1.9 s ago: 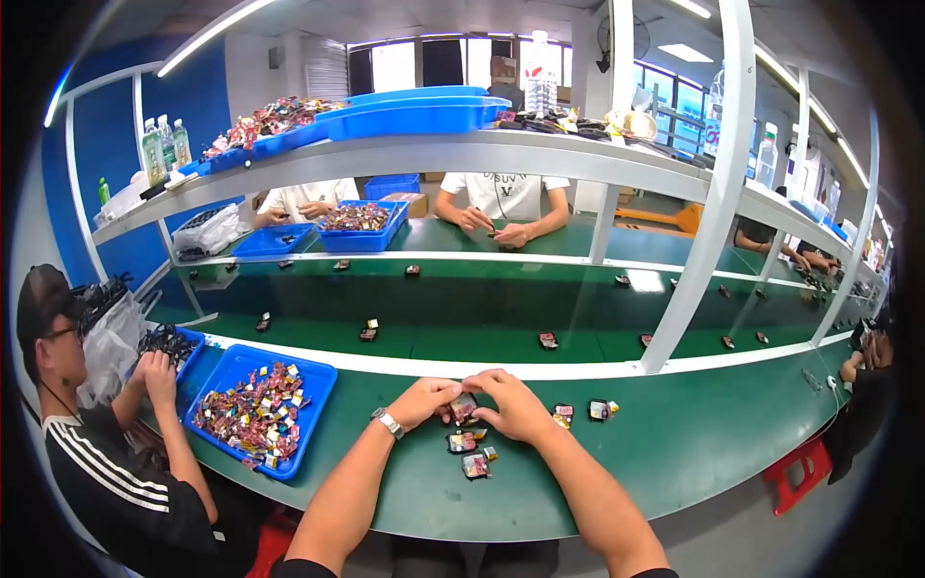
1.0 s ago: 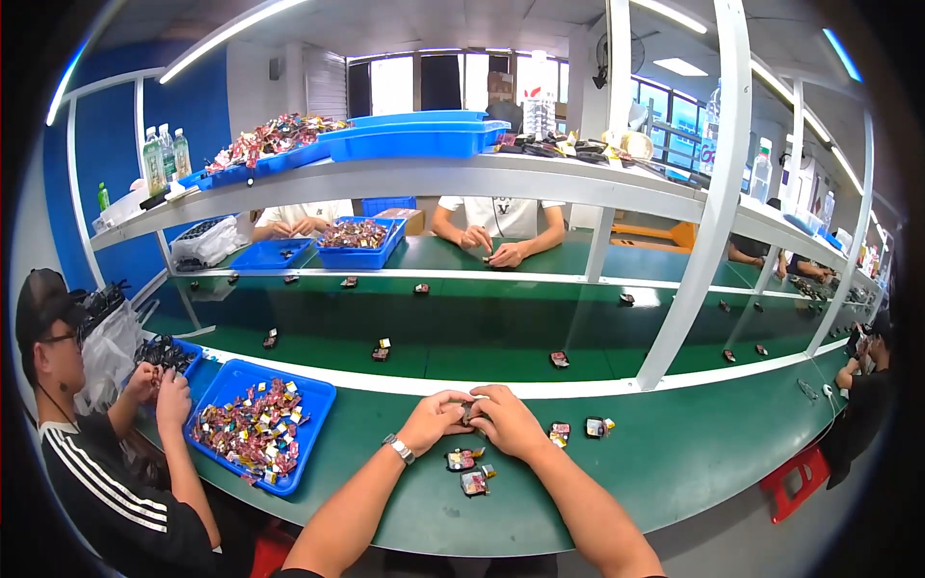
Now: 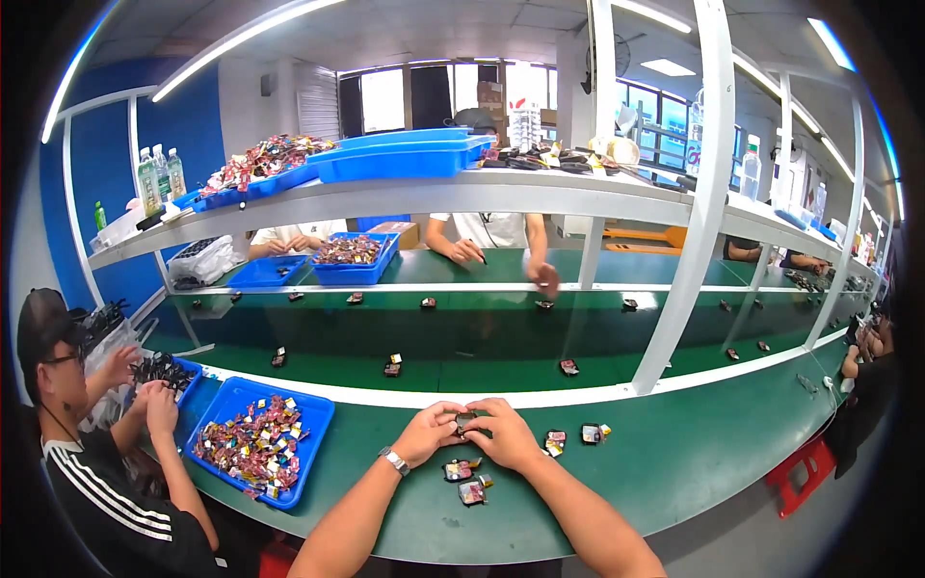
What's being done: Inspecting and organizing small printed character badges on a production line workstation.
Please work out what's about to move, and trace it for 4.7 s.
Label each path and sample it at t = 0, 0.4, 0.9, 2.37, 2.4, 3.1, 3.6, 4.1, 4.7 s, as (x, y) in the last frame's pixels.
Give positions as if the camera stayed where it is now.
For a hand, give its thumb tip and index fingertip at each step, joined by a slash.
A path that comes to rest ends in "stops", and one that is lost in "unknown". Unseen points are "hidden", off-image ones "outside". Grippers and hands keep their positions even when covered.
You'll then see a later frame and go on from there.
small black badge with red and yellow parts: (464, 423) (470, 419) (469, 421) (461, 417) (461, 416) (465, 421) (471, 394) (518, 374) (518, 374)
small black badge with red and yellow parts: (393, 367) (393, 367) (393, 367) (393, 367) (393, 367) (393, 367) (393, 367) (423, 371) (407, 445)
left hand: (454, 424)/(463, 411) (455, 421)/(462, 410) (455, 422)/(462, 413) (453, 417)/(460, 406) (453, 417)/(461, 406) (458, 417)/(464, 408) (452, 411)/(454, 394) (436, 403)/(437, 399) (444, 411)/(460, 416)
right hand: (469, 436)/(469, 429) (467, 429)/(465, 422) (465, 431)/(462, 424) (466, 424)/(465, 417) (467, 424)/(465, 416) (468, 423)/(469, 417) (476, 400)/(476, 387) (456, 375)/(477, 362) (472, 434)/(459, 400)

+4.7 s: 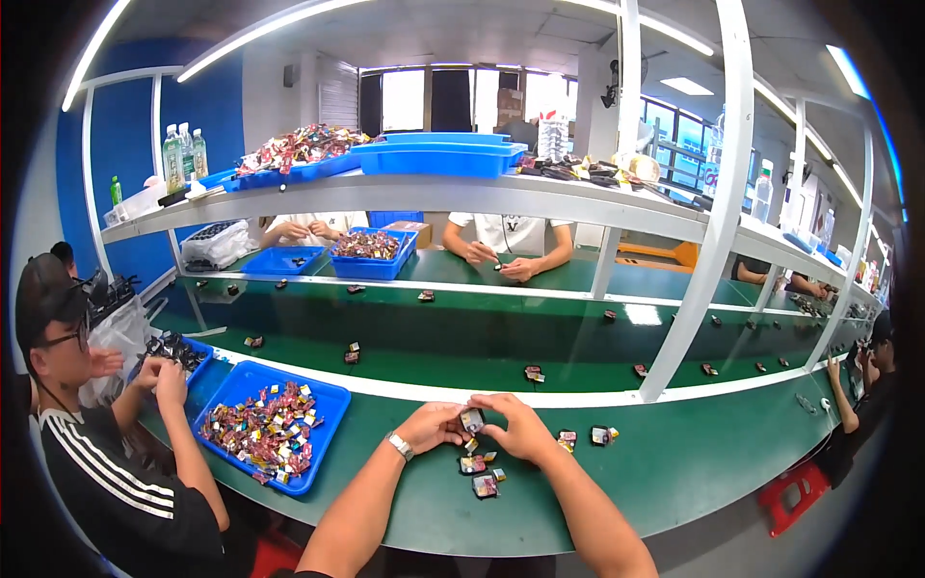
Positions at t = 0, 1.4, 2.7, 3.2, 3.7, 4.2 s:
small black badge with red and yellow parts: (471, 420) (494, 419) (487, 419) (485, 417) stops
left hand: (458, 406)/(473, 412) (475, 430)/(484, 412) (468, 420)/(474, 410) stops
right hand: (486, 430)/(476, 396) (487, 430)/(485, 426) (478, 427)/(476, 420) (477, 425)/(473, 418) (474, 426)/(470, 415) (480, 419)/(480, 413)

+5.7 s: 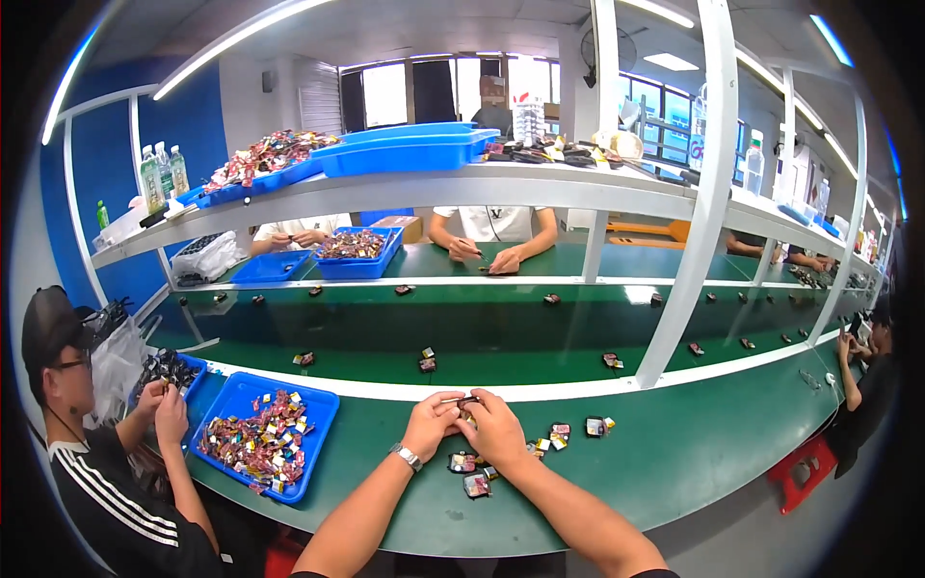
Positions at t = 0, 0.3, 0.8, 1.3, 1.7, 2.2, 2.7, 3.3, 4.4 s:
small black badge with red and yellow parts: (464, 407) (477, 368) (519, 363) stops
small black badge with red and yellow parts: (426, 361) (426, 361) (409, 359) (430, 423) (462, 415) (471, 414) (472, 417) (480, 418) (498, 409)
left hand: (458, 412)/(461, 397) (427, 395)/(427, 380) (434, 394)/(436, 386) (444, 401)/(462, 411) (460, 414)/(474, 404) (468, 421)/(478, 409) (467, 433)/(478, 411) (466, 422)/(476, 411) (460, 416)/(466, 406)
right hand: (462, 421)/(466, 405) (484, 375)/(488, 370) (442, 368)/(463, 356) (480, 431)/(486, 413) (480, 436)/(470, 420) (484, 435)/(484, 423) (478, 431)/(477, 426) (477, 429)/(476, 423) (469, 425)/(462, 416)

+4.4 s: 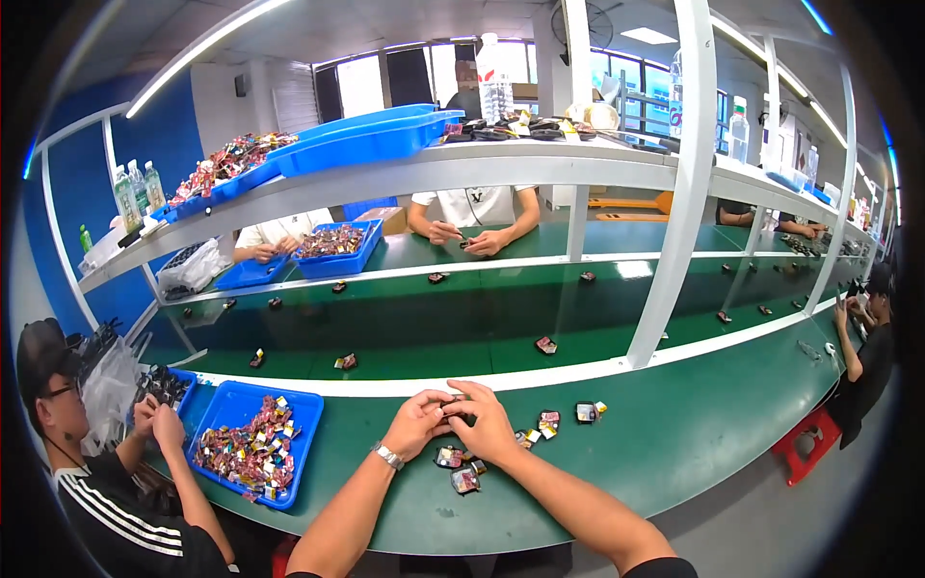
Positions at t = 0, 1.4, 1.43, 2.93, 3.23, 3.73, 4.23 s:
small black badge with red and yellow parts: (454, 410) (449, 408) (449, 409) (456, 409) (453, 413) (483, 386) (524, 351)
left hand: (443, 409)/(450, 398) (446, 407)/(453, 397) (446, 406)/(453, 396) (448, 405)/(451, 398) (448, 410)/(452, 400) (425, 395)/(426, 385) (398, 384)/(399, 383)
right hand: (453, 418)/(445, 409) (457, 418)/(455, 410) (457, 418)/(455, 410) (459, 407)/(459, 395) (457, 407)/(459, 397) (484, 378)/(489, 371) (433, 362)/(446, 339)

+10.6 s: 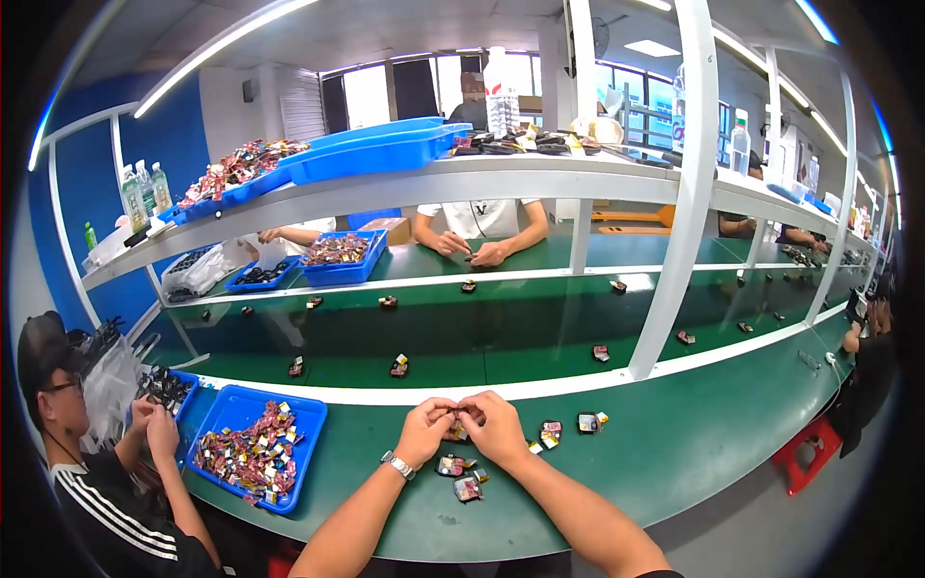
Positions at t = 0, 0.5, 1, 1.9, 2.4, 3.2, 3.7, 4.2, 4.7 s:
small black badge with red and yellow parts: (457, 423) (470, 420) (501, 361) (513, 365) stops
small black badge with red and yellow parts: (399, 367) (399, 367) (399, 367) (446, 429) (456, 416) stops
left hand: (452, 416)/(456, 407) (436, 403)/(438, 394) (405, 387)/(408, 385) (448, 409)/(463, 410) (449, 414)/(456, 403) (453, 418)/(457, 407) (457, 420)/(463, 405) (454, 419)/(461, 408) (449, 417)/(458, 405)
right hand: (463, 413)/(463, 404) (480, 407)/(481, 401) (511, 352)/(523, 344) (468, 432)/(456, 398) (462, 418)/(462, 402) (466, 419)/(467, 416) (466, 421)/(465, 416) (465, 426)/(463, 421) (460, 426)/(457, 418)

